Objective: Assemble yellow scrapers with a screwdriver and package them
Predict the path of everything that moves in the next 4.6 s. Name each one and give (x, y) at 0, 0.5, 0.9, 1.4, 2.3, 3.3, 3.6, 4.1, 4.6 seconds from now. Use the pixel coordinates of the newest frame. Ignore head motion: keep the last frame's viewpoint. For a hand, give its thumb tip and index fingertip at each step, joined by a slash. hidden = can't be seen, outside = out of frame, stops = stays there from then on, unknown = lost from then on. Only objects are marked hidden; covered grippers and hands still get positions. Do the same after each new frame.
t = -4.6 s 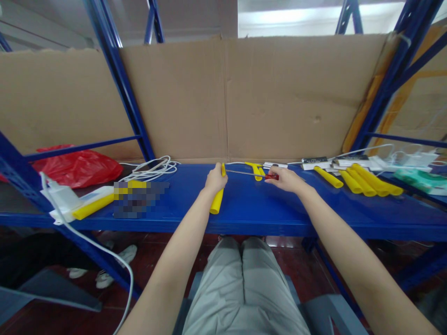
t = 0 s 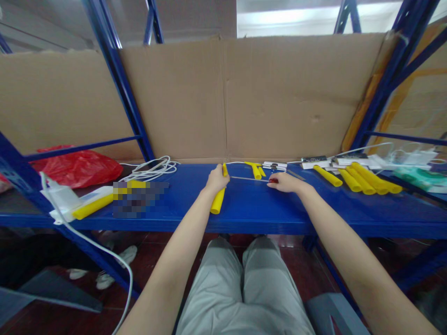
red-handled screwdriver: (262, 181) (274, 182) (280, 181) stops
black and white packaging card: (275, 165) (275, 165) (275, 165) (275, 165) (275, 165) (272, 165) (274, 156) (276, 158) (273, 154)
right hand: (268, 184)/(268, 185) (281, 184)/(280, 183) (288, 183)/(284, 182) (290, 182)/(286, 181) (286, 165)/(289, 167) (277, 164)/(283, 165) (281, 153)/(288, 155) (286, 152)/(293, 149) (285, 154)/(290, 153)

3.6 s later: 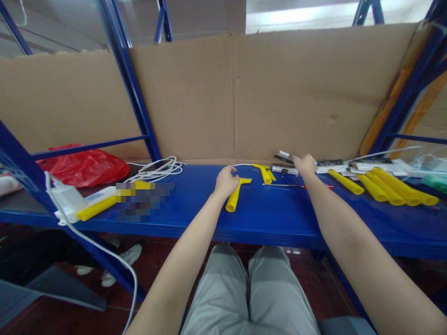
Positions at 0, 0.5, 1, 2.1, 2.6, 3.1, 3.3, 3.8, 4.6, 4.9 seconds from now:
yellow scraper: (235, 194) (235, 194) (235, 194) (231, 184) (229, 179) (229, 175) (229, 175) (247, 182) (259, 186) (266, 188)
black and white packaging card: (286, 158) (288, 160) (286, 156) (264, 159) (250, 177) (247, 181) (247, 180) (245, 177) (247, 169) (248, 169)
left hand: (236, 176)/(238, 172) (235, 175)/(237, 172) (236, 176)/(239, 175) (236, 176)/(238, 177) (227, 169)/(230, 167) (232, 168)/(230, 169) (231, 168)/(230, 168) (236, 169)/(236, 169) (226, 161)/(237, 168) (230, 160)/(242, 169)
right hand: (293, 156)/(299, 158) (298, 155)/(307, 151) (297, 157)/(303, 156) (273, 158)/(277, 158) (261, 171)/(262, 171) (256, 178)/(256, 177) (255, 178)/(255, 177) (255, 177)/(255, 175) (256, 169)/(260, 171) (257, 168)/(263, 172)

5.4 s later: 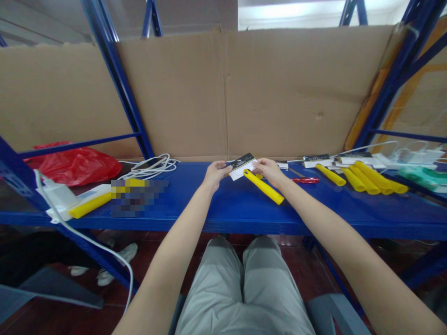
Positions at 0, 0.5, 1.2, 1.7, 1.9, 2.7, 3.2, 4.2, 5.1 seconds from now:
yellow scraper: (260, 183) (258, 183) (252, 179) (247, 175) (248, 173) (338, 165) (339, 167) (341, 172) (341, 172)
black and white packaging card: (242, 167) (240, 169) (235, 164) (233, 162) (234, 161) (318, 159) stops
yellow scraper: (258, 175) (258, 175) (258, 175) (258, 175) (258, 175) (258, 175) (258, 175) (258, 175) (251, 168)
left hand: (232, 168)/(226, 162) (229, 169)/(225, 163) (223, 166)/(219, 161) (219, 164)/(216, 160) (221, 164)/(217, 161) (227, 171)/(224, 164) (227, 171)/(226, 164) (247, 179)/(252, 176) (256, 177)/(256, 174)
right hand: (251, 162)/(252, 164) (252, 165)/(259, 167) (246, 179)/(234, 170) (244, 176)/(230, 169) (246, 176)/(232, 168) (324, 165)/(326, 162) unknown

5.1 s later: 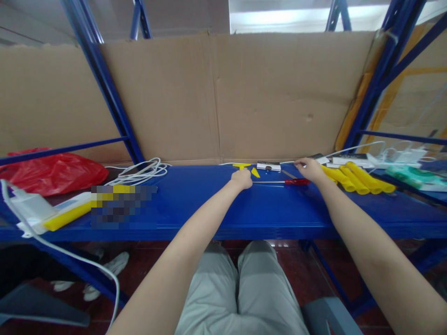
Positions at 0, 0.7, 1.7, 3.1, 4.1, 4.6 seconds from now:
yellow scraper: (242, 171) (220, 179) (225, 182) stops
left hand: (249, 180)/(249, 177) (227, 183)/(232, 180) (225, 184)/(227, 183) (224, 184)/(229, 179) (227, 181)/(230, 177) (227, 181)/(231, 177)
right hand: (297, 164)/(292, 164) (297, 165)/(291, 164) (286, 173)/(283, 174) (295, 174)/(293, 174) (290, 176)/(293, 179) (284, 175)/(293, 174)

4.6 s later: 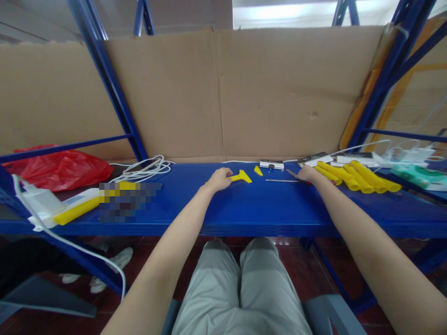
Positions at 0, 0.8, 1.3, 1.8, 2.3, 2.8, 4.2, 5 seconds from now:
thin metal blade: (293, 173) (290, 173) (292, 172) (296, 165) (261, 158) (252, 172) (250, 179) (253, 180)
left hand: (230, 178)/(234, 175) (228, 177)/(233, 174) (228, 177)/(233, 173) (232, 177)/(237, 174) (235, 182)/(239, 175) (234, 181)/(240, 170) (238, 184)/(242, 171) (242, 184)/(252, 180)
right hand: (287, 173)/(296, 172) (291, 177)/(296, 175) (291, 175)/(295, 175) (298, 170)/(300, 171) (267, 164)/(266, 164) (254, 175)/(257, 174) (252, 182)/(257, 184) (250, 175)/(255, 176)

